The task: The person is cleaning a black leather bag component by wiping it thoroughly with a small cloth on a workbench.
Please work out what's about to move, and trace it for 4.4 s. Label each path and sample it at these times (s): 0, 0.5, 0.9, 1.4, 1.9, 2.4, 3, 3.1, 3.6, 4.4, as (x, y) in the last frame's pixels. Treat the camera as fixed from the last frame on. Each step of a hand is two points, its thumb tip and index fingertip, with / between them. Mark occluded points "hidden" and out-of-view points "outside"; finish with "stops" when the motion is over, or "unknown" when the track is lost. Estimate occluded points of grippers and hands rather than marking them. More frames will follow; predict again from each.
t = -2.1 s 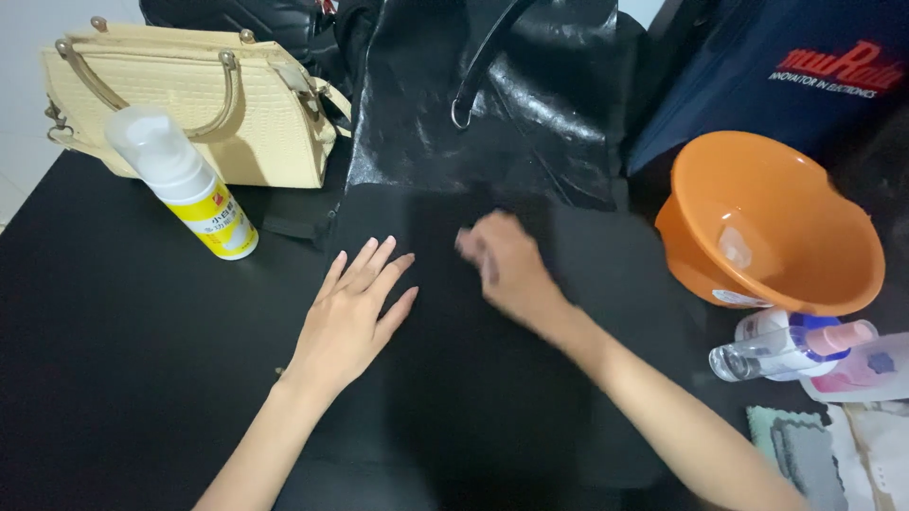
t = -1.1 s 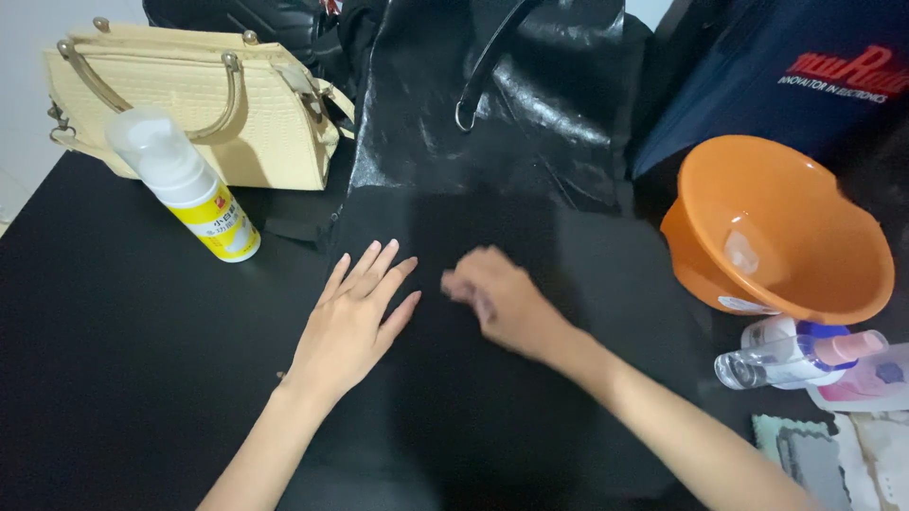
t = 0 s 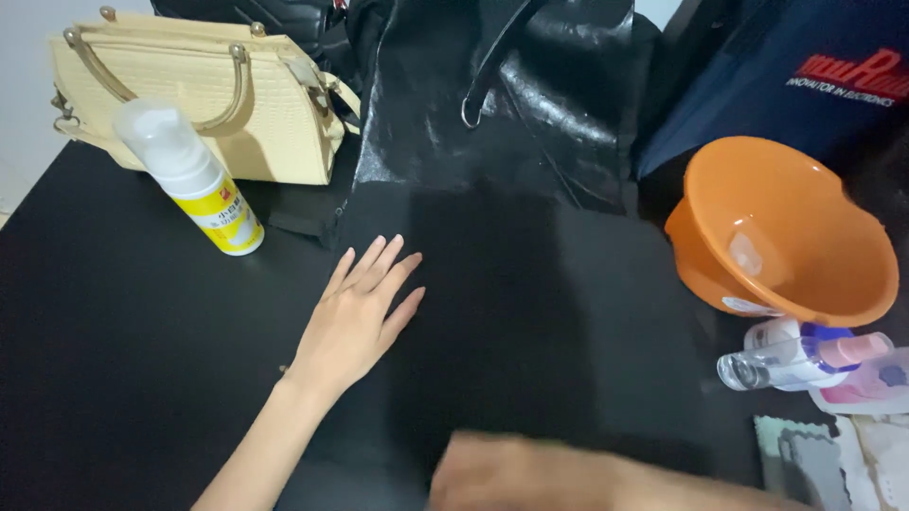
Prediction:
small grey wiping cloth: hidden (536, 311) (524, 261) (533, 244) (501, 244) (502, 234) (504, 251) (520, 294) (515, 318) (509, 291)
left hand: (421, 293)/(420, 258) (420, 296)/(420, 261) (420, 297)/(420, 260) (419, 298)/(420, 261) (436, 283)/(435, 250) (465, 276)/(457, 226) (458, 265)/(456, 226) (454, 261)/(456, 226) (452, 260)/(456, 226) (425, 242)/(436, 229)
right hand: (455, 478)/(437, 491) (496, 294)/(487, 295) (494, 234)/(487, 243) (490, 239)/(487, 243) (487, 226)/(469, 217) (480, 212)/(473, 212) (478, 236)/(474, 242) (486, 281)/(480, 284) (479, 294)/(471, 310) (482, 274)/(465, 272)

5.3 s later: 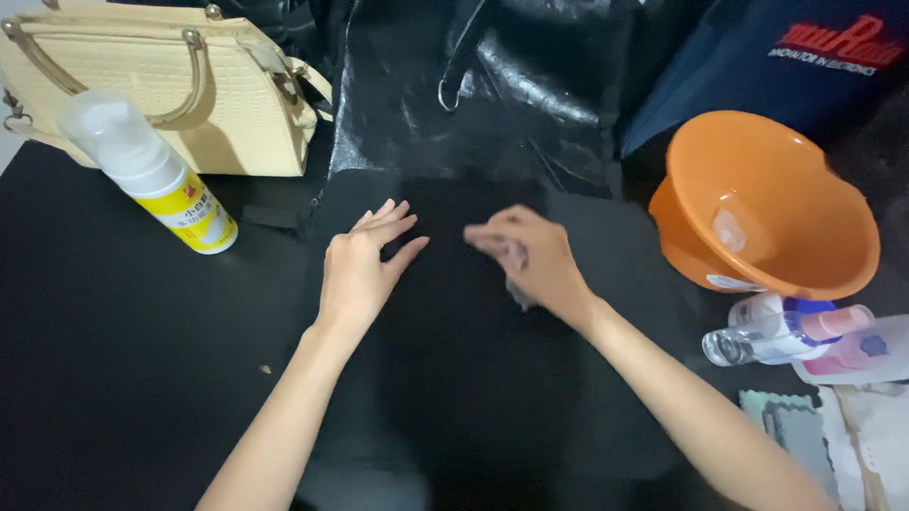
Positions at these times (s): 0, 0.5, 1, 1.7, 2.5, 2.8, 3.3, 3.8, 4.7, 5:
small grey wiping cloth: (514, 260) (493, 401) (493, 276) (482, 376) (486, 483) (500, 427) (517, 406) (533, 306) (531, 271) (543, 252)
right hand: (487, 244)/(470, 249) (449, 390)/(433, 398) (464, 271)/(450, 280) (454, 368)/(437, 388) (469, 472)/(437, 496) (464, 421)/(452, 431) (477, 398)/(467, 417) (507, 311)/(485, 331) (507, 268)/(489, 284) (518, 249)/(499, 258)

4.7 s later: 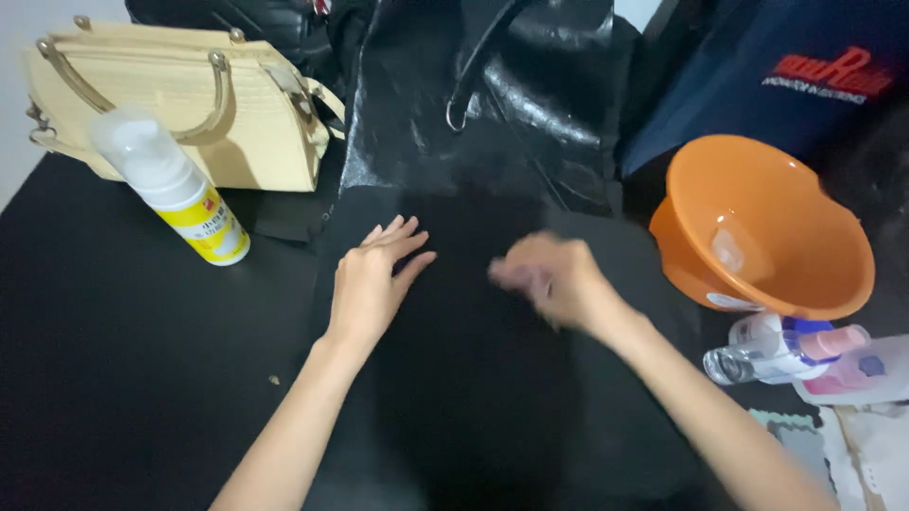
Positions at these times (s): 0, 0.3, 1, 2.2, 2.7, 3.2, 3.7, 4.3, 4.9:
small grey wiping cloth: (537, 287) (548, 268) (498, 282) (531, 276) (511, 235) (529, 247) (497, 261) (528, 247) (531, 235)
left hand: (435, 253)/(428, 232) (435, 252)/(430, 231) (434, 252)/(428, 232) (432, 251)/(435, 233) (431, 250)/(435, 232) (432, 250)/(433, 230) (431, 253)/(434, 232) (432, 254)/(434, 233) (435, 253)/(447, 228)
right hand: (513, 283)/(495, 299) (524, 265)/(505, 273) (484, 262)/(468, 263) (490, 264)/(480, 265) (505, 215)/(489, 209) (516, 231)/(497, 222) (485, 243)/(467, 239) (520, 234)/(500, 229) (525, 216)/(505, 207)

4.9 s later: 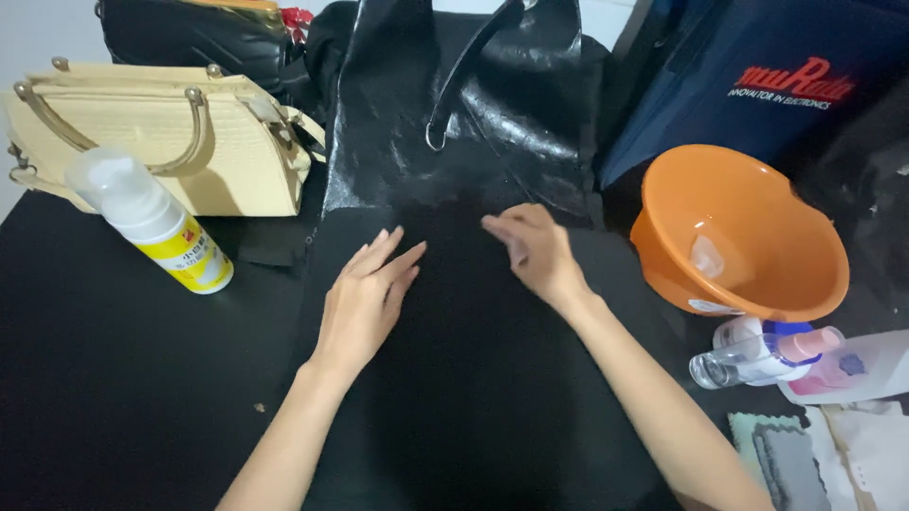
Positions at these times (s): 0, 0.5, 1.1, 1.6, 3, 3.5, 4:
small grey wiping cloth: (516, 248) (522, 254) (517, 288) (508, 239) (512, 263) (510, 258) (519, 240)
left hand: (419, 271)/(431, 246) (439, 289)/(454, 260) (440, 289)/(442, 248) (438, 290)/(433, 245) (439, 290)/(434, 246) (440, 292)/(435, 246) (438, 291)/(445, 252)
right hand: (509, 229)/(489, 221) (511, 242)/(486, 247) (496, 266)/(477, 267) (506, 220)/(485, 212) (503, 238)/(480, 229) (506, 235)/(480, 227) (524, 232)/(490, 217)

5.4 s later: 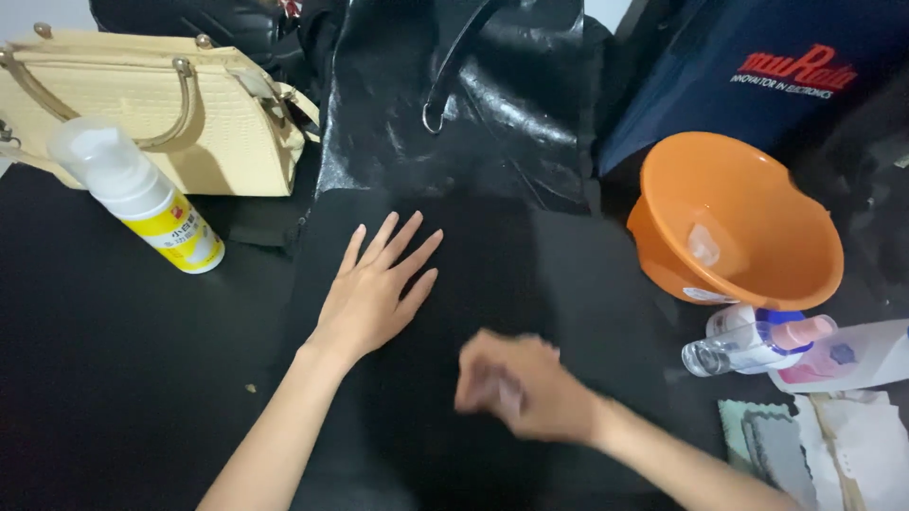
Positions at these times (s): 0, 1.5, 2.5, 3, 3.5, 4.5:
small grey wiping cloth: (504, 392) (507, 284) (506, 327) (525, 365) (524, 296) (549, 405)
right hand: (474, 386)/(464, 383) (485, 288)/(488, 283) (468, 340)/(479, 335) (489, 368)/(491, 366) (489, 302)/(508, 297) (520, 398)/(540, 393)

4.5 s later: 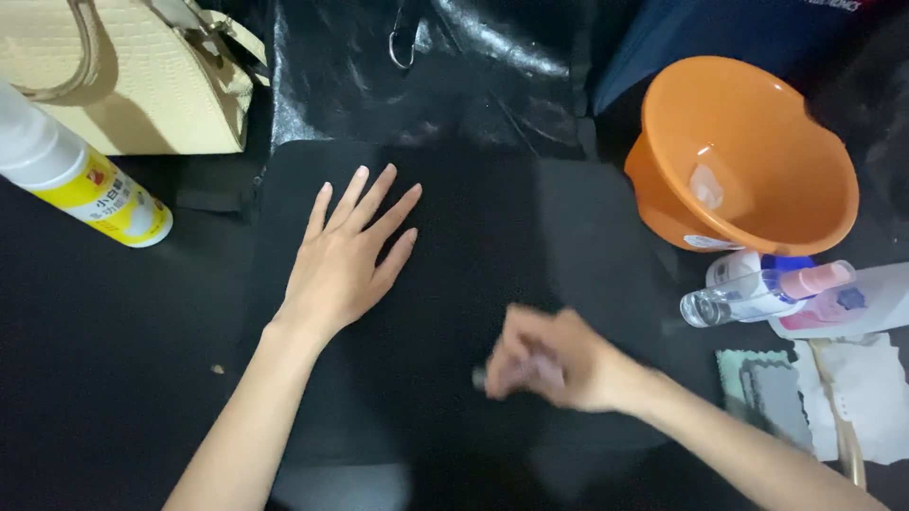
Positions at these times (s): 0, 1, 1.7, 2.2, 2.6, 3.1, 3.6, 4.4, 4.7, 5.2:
small grey wiping cloth: (540, 369) (506, 336) (535, 238) (553, 179) (555, 470) (537, 208) (544, 355) (524, 446) (556, 199) (577, 355)
left hand: (411, 239)/(418, 189) (411, 236)/(419, 196) (414, 238)/(422, 189) (424, 243)/(434, 195) stops
right hand: (509, 363)/(530, 356) (467, 322)/(484, 324) unknown

